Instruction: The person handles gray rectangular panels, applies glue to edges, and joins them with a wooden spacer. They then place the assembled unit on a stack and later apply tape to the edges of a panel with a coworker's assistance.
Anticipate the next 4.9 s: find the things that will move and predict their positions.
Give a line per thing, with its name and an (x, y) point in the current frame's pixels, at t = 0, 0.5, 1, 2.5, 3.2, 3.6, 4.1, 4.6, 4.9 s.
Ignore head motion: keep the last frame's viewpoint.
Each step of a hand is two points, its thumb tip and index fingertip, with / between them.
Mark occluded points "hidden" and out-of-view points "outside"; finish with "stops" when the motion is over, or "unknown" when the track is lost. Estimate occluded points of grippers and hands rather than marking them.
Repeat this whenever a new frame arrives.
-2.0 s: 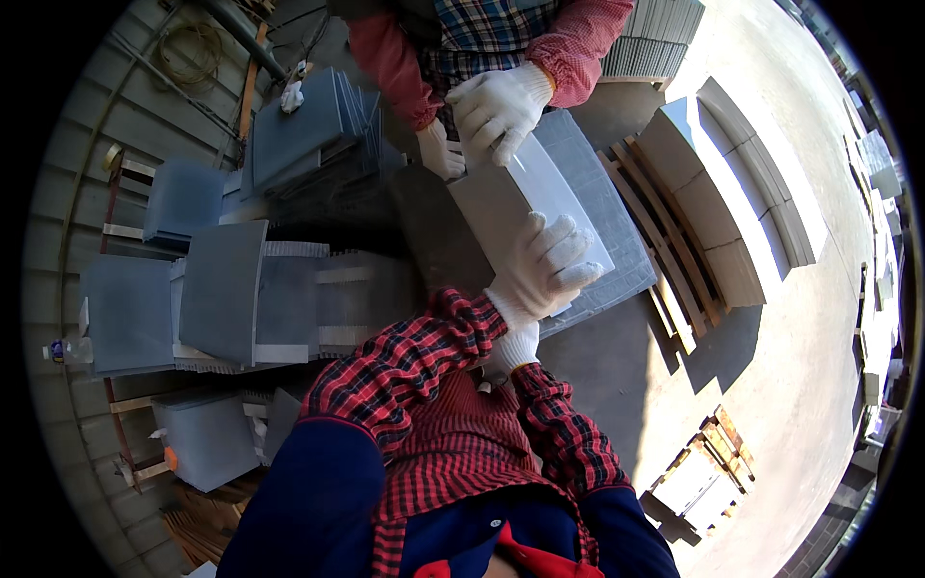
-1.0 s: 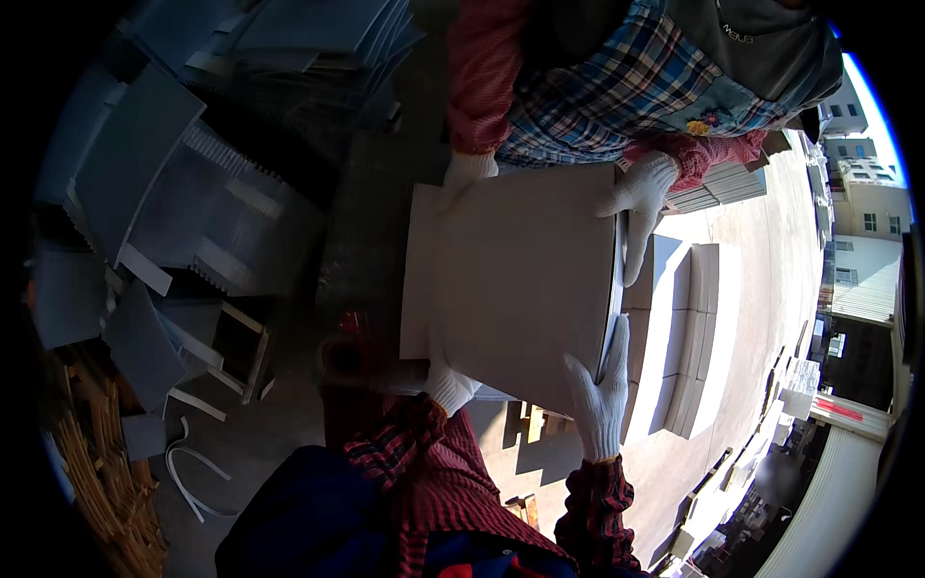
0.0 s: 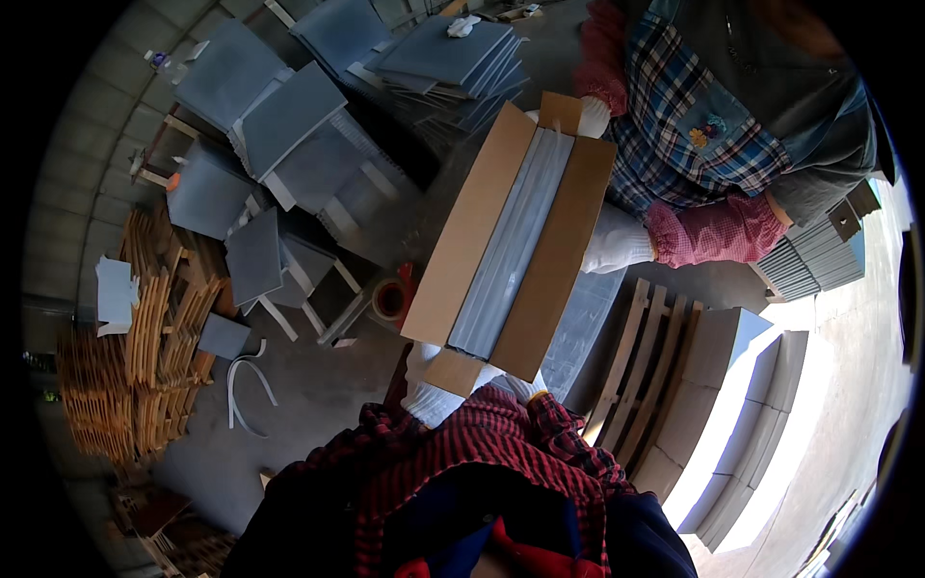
white cardboard box: (510, 238) (515, 254) (540, 277) (417, 249) (436, 267) (450, 242) (455, 281) (460, 285) (450, 270)
left hand: (467, 355)/(468, 338) (481, 357)/(470, 321) (493, 352)/(511, 312) (487, 286)/(530, 297) (504, 293)/(534, 319) (498, 301)/(531, 322) (517, 331)/(543, 335) (510, 333)/(529, 336) (469, 319)/(504, 338)
right hand: (497, 360)/(494, 354) (518, 356)/(520, 340) (523, 349)/(524, 329) (478, 332)/(525, 330) (486, 355)/(515, 349) (465, 337)/(511, 351) (507, 371)/(538, 360) (507, 368)/(525, 355) (497, 372)/(518, 355)

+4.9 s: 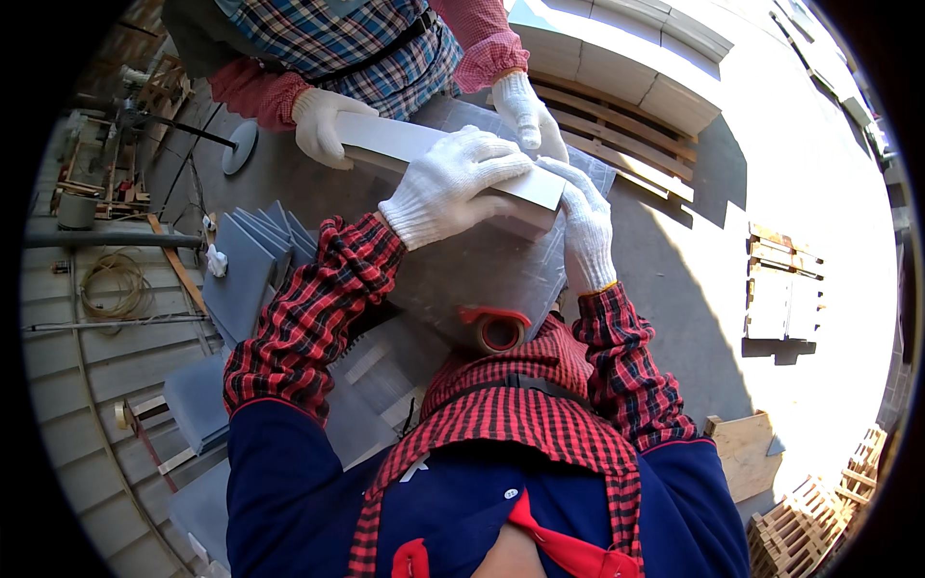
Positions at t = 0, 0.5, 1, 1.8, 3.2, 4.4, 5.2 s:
white cardboard box: (441, 166) (442, 165) (437, 160) (419, 195) (419, 195) (438, 169) (453, 177)
red tape dispenser: (496, 327) (496, 327) (496, 327) (511, 316) (635, 280) (448, 173) (629, 246)
left hand: (506, 209)/(525, 162) (501, 209)/(524, 157) (506, 201)/(522, 155) (420, 317)/(421, 309) (342, 176)/(354, 202) (377, 185)/(368, 175) (432, 205)/(444, 129)
right hand: (564, 184)/(544, 165) (529, 232)/(546, 169) (534, 213)/(537, 179) (520, 311)/(511, 290) (677, 285)/(657, 234) (522, 196)/(477, 142) (666, 270)/(642, 230)

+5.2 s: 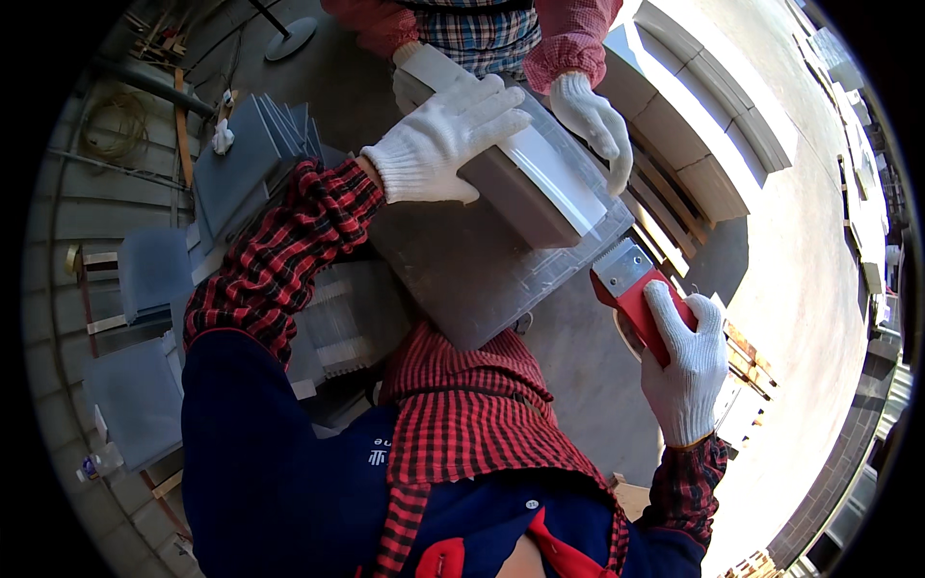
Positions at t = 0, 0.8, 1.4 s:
red tape dispenser: (640, 299) (636, 317) hidden
left hand: (471, 176)/(522, 115) (583, 230)/(600, 194) (562, 236)/(572, 211)
right hand: (655, 332)/(654, 290) (597, 323)/(602, 313) (472, 285)/(478, 269)

